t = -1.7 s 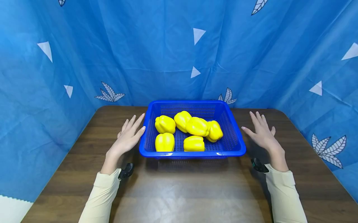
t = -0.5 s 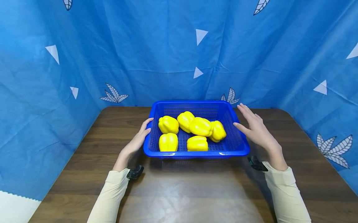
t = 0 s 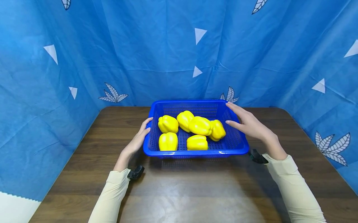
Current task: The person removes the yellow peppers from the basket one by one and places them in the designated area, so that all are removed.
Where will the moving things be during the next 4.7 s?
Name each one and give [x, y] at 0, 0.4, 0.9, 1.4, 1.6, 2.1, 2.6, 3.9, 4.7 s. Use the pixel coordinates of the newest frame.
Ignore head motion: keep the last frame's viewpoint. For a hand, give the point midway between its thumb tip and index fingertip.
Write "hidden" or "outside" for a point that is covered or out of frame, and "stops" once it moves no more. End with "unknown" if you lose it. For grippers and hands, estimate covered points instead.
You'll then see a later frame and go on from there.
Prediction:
yellow bell pepper: [200, 126] [200, 126] [200, 126] [200, 126] [200, 126] [200, 126] [200, 126] [202, 122] [206, 116]
right hand: [227, 113] [221, 111] [213, 113] [206, 116] [204, 118] [200, 123] [198, 126] [200, 123] [205, 118]

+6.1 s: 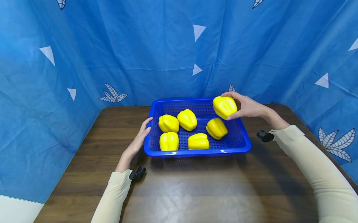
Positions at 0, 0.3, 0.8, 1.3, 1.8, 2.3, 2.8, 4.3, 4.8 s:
yellow bell pepper: [225, 107] [233, 103] [246, 101] [250, 104] [250, 109] [246, 115] [246, 118] stops
right hand: [225, 107] [233, 102] [246, 100] [252, 103] [251, 108] [247, 114] [246, 117] [248, 119] [250, 119]

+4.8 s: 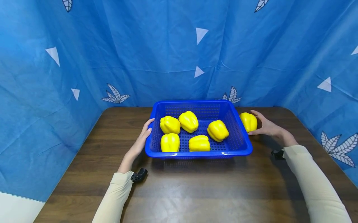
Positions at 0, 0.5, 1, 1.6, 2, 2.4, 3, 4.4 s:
right hand: [251, 122] [255, 120] [257, 118] [256, 114] [250, 113] [244, 113] [234, 117] [221, 126]

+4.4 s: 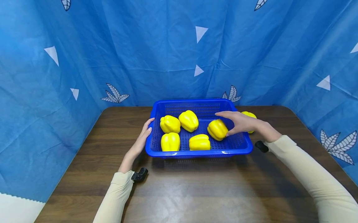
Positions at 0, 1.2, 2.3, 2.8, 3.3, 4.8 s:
yellow bell pepper: [218, 130] [218, 130] [218, 130] [216, 129] [216, 127] [223, 119]
right hand: [221, 125] [219, 129] [217, 130] [216, 128] [216, 126] [226, 119]

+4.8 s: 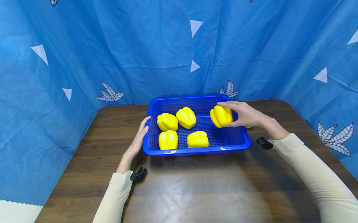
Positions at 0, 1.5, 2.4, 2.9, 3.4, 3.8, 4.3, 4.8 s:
yellow bell pepper: [221, 116] [237, 106] [253, 104] [258, 105] [262, 107] [266, 109] [268, 112] [266, 116]
right hand: [223, 115] [241, 105] [257, 103] [262, 105] [266, 106] [270, 108] [272, 111] [268, 115]

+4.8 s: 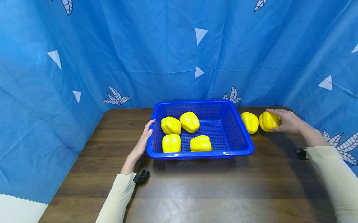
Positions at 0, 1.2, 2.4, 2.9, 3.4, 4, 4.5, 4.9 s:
right hand: [271, 120] [267, 124] [266, 123] [266, 123] [267, 122] [269, 121] [267, 118] [265, 117]

